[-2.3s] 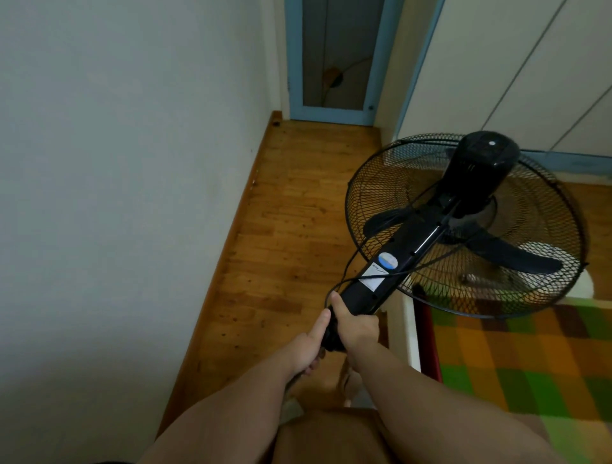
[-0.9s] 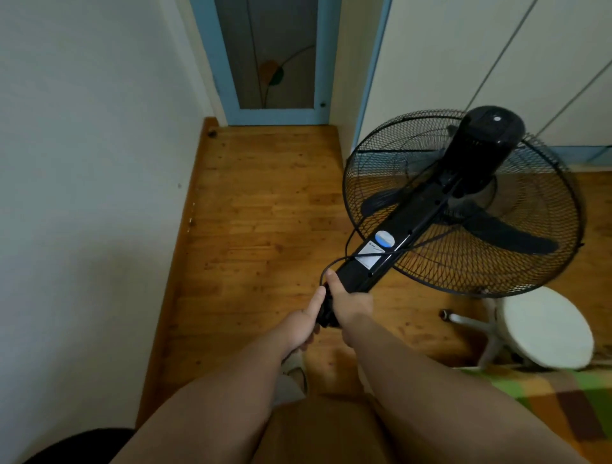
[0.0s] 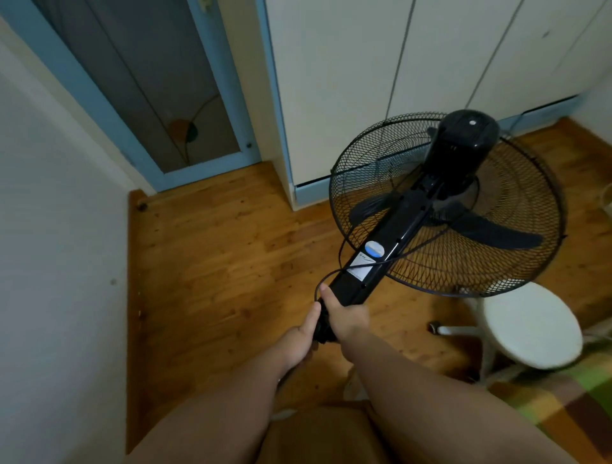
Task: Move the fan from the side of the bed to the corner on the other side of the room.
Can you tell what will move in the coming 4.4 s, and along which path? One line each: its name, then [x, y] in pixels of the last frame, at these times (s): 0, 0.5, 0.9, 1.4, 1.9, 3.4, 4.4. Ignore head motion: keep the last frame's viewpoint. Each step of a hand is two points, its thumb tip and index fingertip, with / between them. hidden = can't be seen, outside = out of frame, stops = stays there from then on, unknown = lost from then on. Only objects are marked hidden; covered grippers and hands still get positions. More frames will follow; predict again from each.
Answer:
black pedestal fan: [402, 220] [472, 163] [506, 148] [522, 125] [578, 120] outside outside
left hand: [321, 298]/[321, 337] [386, 227]/[380, 266] [415, 194]/[407, 234] [422, 147]/[406, 180] [471, 135]/[440, 181] [606, 83]/[563, 125] outside
right hand: [321, 287]/[332, 300] [385, 219]/[393, 239] [413, 193]/[416, 212] [425, 152]/[427, 171] [471, 139]/[468, 167] [595, 95]/[593, 112] outside

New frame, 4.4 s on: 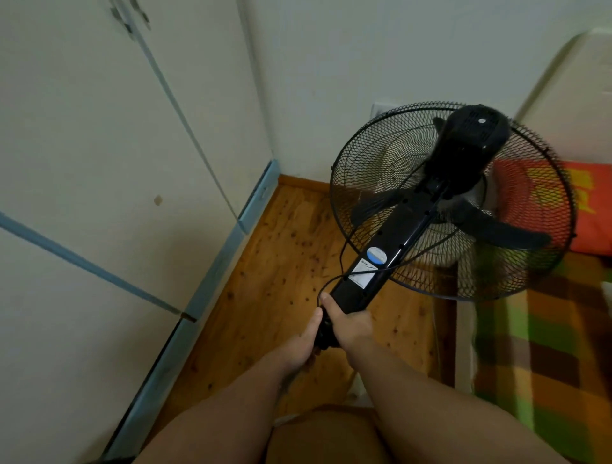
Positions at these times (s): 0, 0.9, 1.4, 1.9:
black pedestal fan: [405, 225] [453, 198] [431, 166] [409, 119]
left hand: [321, 304]/[325, 326] [356, 254]/[355, 281] [331, 235]/[344, 248] [325, 195]/[334, 210]
right hand: [321, 295]/[331, 303] [404, 212]/[409, 230] [381, 176]/[396, 186] [352, 137]/[363, 138]

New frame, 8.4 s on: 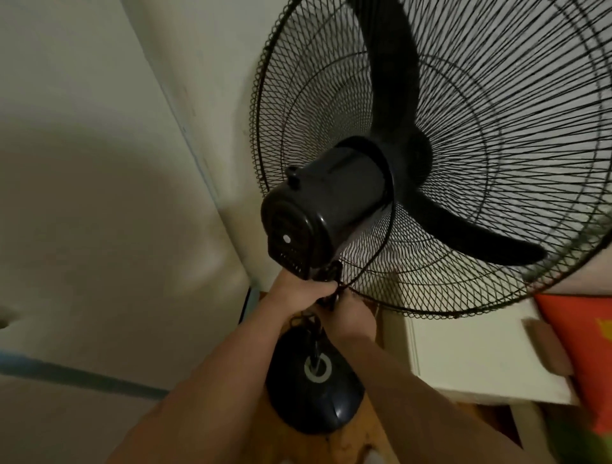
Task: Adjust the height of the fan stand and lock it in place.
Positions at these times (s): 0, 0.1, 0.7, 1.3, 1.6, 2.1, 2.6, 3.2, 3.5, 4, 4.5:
black pedestal fan: [320, 277] [318, 275] [324, 272] [321, 276] [321, 278] [321, 290] [325, 288] [309, 263] [307, 254] [313, 265] [325, 291]
right hand: [312, 295]/[331, 294] [315, 298]/[333, 295] [332, 306]/[344, 282] [345, 316]/[349, 289] [349, 332]/[354, 305] [357, 362]/[362, 330] [384, 360]/[381, 333] [357, 335]/[355, 311] [329, 335]/[327, 294] [311, 326]/[302, 311] [318, 332]/[308, 322]

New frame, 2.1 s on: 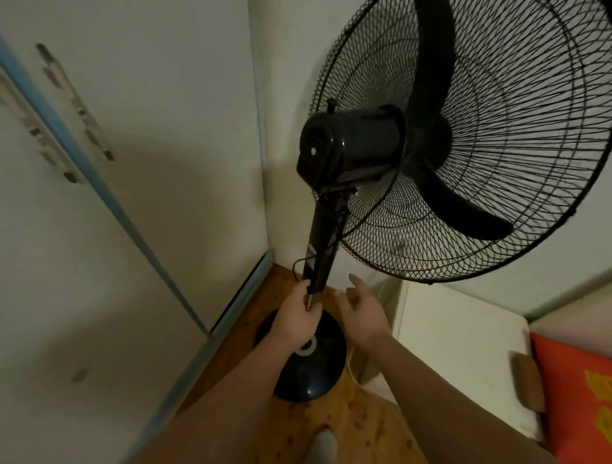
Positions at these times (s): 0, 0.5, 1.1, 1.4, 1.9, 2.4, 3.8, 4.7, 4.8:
black pedestal fan: [327, 228] [330, 229] [324, 216] [325, 210] [327, 216] [330, 237] [327, 230] [329, 242] [328, 242]
left hand: [320, 300]/[314, 280] [333, 304]/[326, 288] [333, 275]/[321, 265] [334, 273]/[315, 255] [333, 267]/[322, 259] [332, 269]/[321, 255] stops
right hand: [338, 289]/[350, 272] [361, 299]/[367, 285] [346, 288]/[351, 272] [323, 285]/[331, 254] [310, 276]/[307, 261] [314, 282]/[309, 271] [306, 272]/[312, 263] [309, 286]/[306, 285] [309, 286]/[307, 285]

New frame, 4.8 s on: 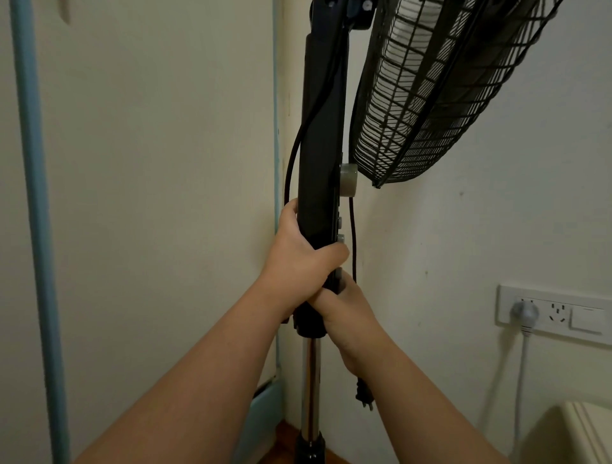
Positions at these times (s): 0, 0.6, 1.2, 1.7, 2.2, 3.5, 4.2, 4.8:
left hand: [341, 248]/[325, 208] [339, 257]/[332, 218] [336, 261]/[336, 228] [337, 259]/[328, 227] [353, 237]/[321, 225] [341, 246]/[318, 230] [345, 249]/[315, 231] [359, 267]/[282, 209]
right hand: [298, 289]/[293, 284] [291, 286]/[302, 276] [286, 286]/[304, 275] [291, 300]/[304, 276] [291, 302]/[305, 281] [278, 296]/[312, 281] [277, 321]/[305, 286] [293, 313]/[308, 279]

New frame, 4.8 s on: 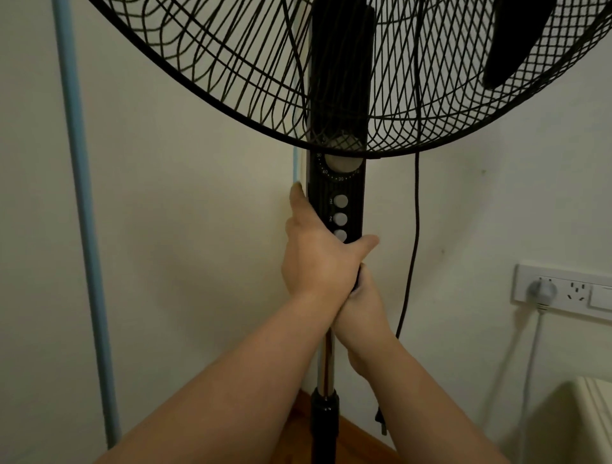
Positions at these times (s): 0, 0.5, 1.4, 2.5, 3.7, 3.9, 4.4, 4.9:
black pedestal fan: [341, 81] [338, 81] [331, 88] [332, 87] [330, 93] [330, 95] [330, 98] [328, 118]
left hand: [376, 238]/[303, 182] [367, 238]/[315, 186] [362, 242]/[312, 188] [360, 248]/[318, 210] [303, 376]/[305, 349] [306, 401]/[316, 372] [342, 311]/[285, 257] [356, 255]/[304, 196]
right hand: [313, 280]/[326, 249] [305, 283]/[323, 252] [303, 287]/[327, 263] [323, 268]/[332, 253] [305, 410]/[350, 359] [306, 412]/[336, 371] [301, 396]/[313, 401] [300, 390]/[313, 398]

